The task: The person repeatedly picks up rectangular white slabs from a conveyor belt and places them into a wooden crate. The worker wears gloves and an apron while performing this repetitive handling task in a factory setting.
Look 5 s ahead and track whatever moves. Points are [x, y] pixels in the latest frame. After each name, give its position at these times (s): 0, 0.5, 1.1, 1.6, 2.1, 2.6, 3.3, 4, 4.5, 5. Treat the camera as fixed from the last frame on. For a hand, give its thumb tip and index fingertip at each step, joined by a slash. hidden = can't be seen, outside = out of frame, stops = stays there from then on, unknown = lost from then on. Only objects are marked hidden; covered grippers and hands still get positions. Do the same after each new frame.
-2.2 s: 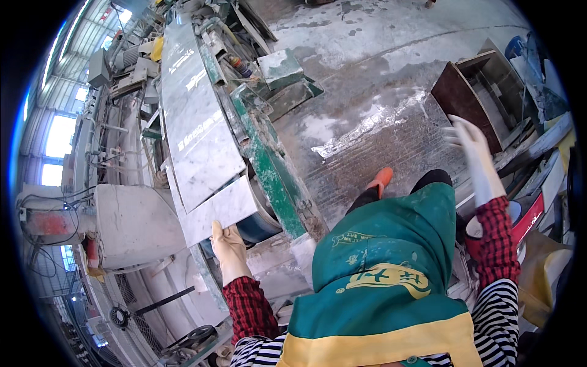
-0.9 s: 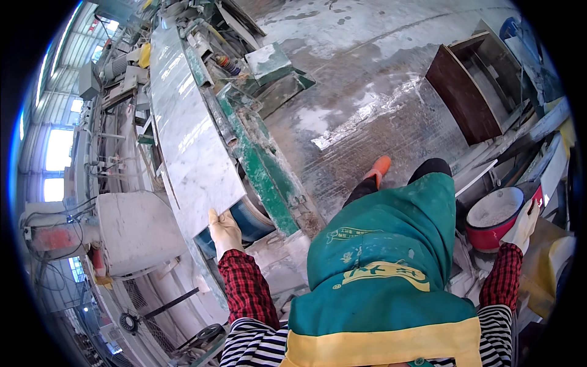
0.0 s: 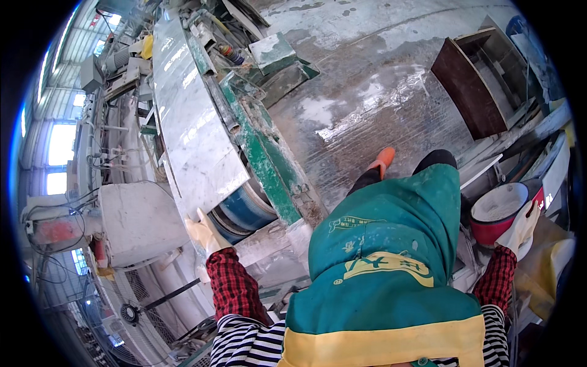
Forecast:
white marble slab: [215, 189] [208, 178] stops
white marble slab: [555, 172] [555, 172] [555, 172] [555, 172] [555, 172] [555, 172] [555, 172] [549, 186] [554, 191] [471, 65]
left hand: [198, 208]/[193, 211] [259, 183]/[237, 178] [274, 142]/[263, 128] [278, 144]/[272, 135] [277, 144]/[272, 134] [270, 138]/[253, 126] [270, 137]/[253, 130] [272, 139]/[254, 133] [274, 140]/[261, 130] [337, 117]/[334, 104]
right hand: [531, 202]/[538, 201] [526, 206]/[534, 203] [534, 192]/[545, 191] [538, 185]/[544, 186] [536, 189]/[544, 190] [534, 191]/[541, 190] [531, 197]/[538, 195] [525, 191]/[536, 197] [540, 196]/[548, 195] [479, 122]/[486, 84]

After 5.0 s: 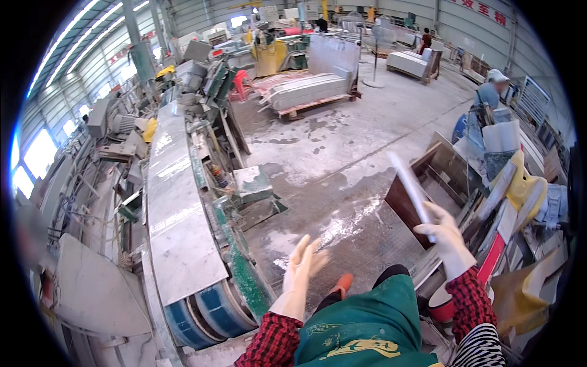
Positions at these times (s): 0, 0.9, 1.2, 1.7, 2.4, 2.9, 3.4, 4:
white marble slab: [412, 195] [198, 311] [199, 305] [197, 305] [200, 306] [196, 296] stops
left hand: [311, 248]/[308, 238] [191, 322]/[190, 317] [191, 317]/[192, 312] [188, 314]/[191, 308] [188, 309]/[193, 326] [246, 271]/[241, 260] [255, 273]/[256, 262] [250, 276]/[253, 266]
right hand: [419, 233]/[424, 203] [454, 231]/[457, 221] [492, 258]/[498, 254] [489, 268]/[494, 266] [485, 271]/[492, 264] [483, 255]/[489, 249] [486, 261]/[491, 254] [483, 265]/[489, 257]

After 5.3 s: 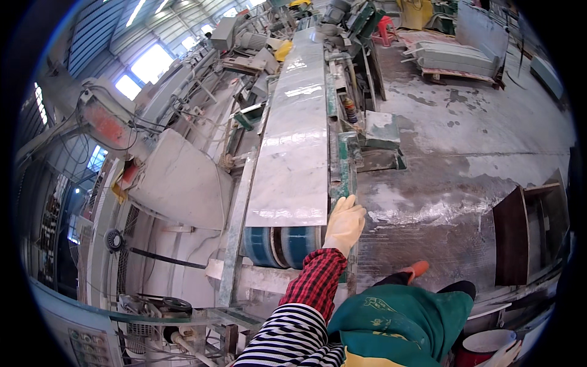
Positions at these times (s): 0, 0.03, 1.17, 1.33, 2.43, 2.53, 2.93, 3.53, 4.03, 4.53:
white marble slab: hidden hidden hidden hidden hidden hidden hidden [530, 240] [319, 226] [285, 232]
left hand: [362, 219]/[364, 212] [362, 218]/[365, 212] [362, 218]/[364, 213] [362, 219]/[364, 213] [360, 219]/[366, 209] [358, 217]/[363, 208] [362, 219]/[363, 208] [431, 230]/[433, 222] [297, 233]/[302, 227] [272, 240]/[278, 234]

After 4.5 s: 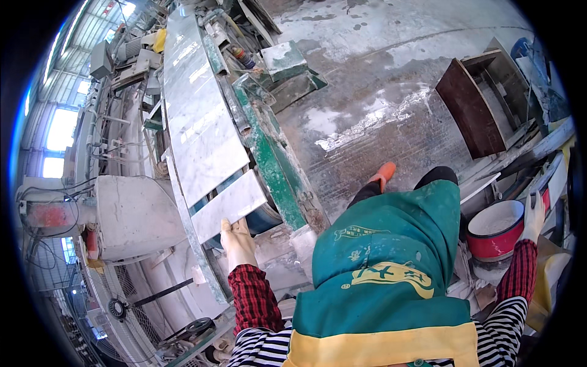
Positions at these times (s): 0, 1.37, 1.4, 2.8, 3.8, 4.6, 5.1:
left hand: [223, 220]/[227, 211] [243, 176]/[247, 177] [250, 172]/[252, 173] [292, 153]/[279, 148] [289, 158]/[276, 155] stops
right hand: [531, 197]/[539, 191] [523, 211]/[531, 210] [523, 211]/[532, 211] [540, 197]/[549, 201] [535, 193]/[541, 200] [531, 197]/[539, 200] [529, 201]/[538, 204]

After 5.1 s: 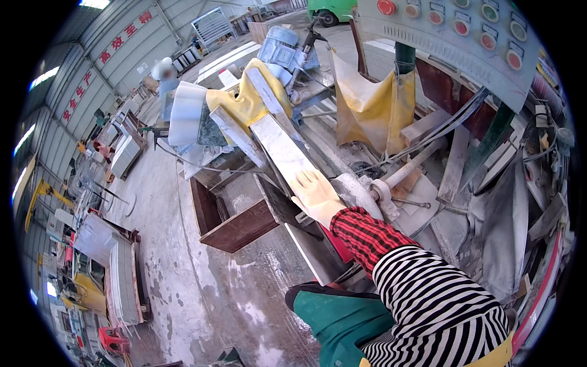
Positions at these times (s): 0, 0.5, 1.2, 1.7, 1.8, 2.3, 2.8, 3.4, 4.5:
white marble slab: [293, 167] [293, 167] [293, 167] [293, 167] [293, 167] [293, 167] [267, 186] [233, 210] outside
right hand: [296, 199]/[297, 185] [300, 202]/[299, 188] [302, 207]/[304, 195] [308, 210]/[307, 196] [297, 218]/[298, 201] [301, 219]/[298, 204] [301, 202]/[309, 172] [253, 220]/[245, 206] [280, 207]/[271, 201]

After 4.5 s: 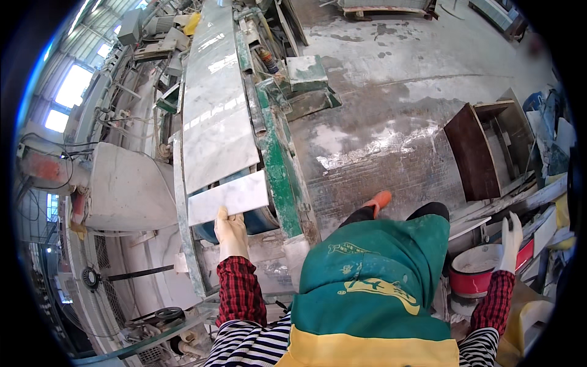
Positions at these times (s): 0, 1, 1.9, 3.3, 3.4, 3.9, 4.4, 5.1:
white marble slab: [227, 198] [226, 191] hidden hidden hidden [222, 182] stops
left hand: [222, 207]/[223, 201] [219, 198]/[227, 204] [292, 152]/[290, 142] [293, 162]/[292, 156] [299, 160]/[298, 154] [302, 161]/[297, 160] stops
right hand: [507, 219]/[511, 212] [511, 258]/[518, 258] [505, 261]/[512, 264] [524, 241]/[532, 241] [523, 243]/[531, 244] [519, 242]/[527, 241] [517, 244]/[525, 243] [514, 246]/[523, 245]

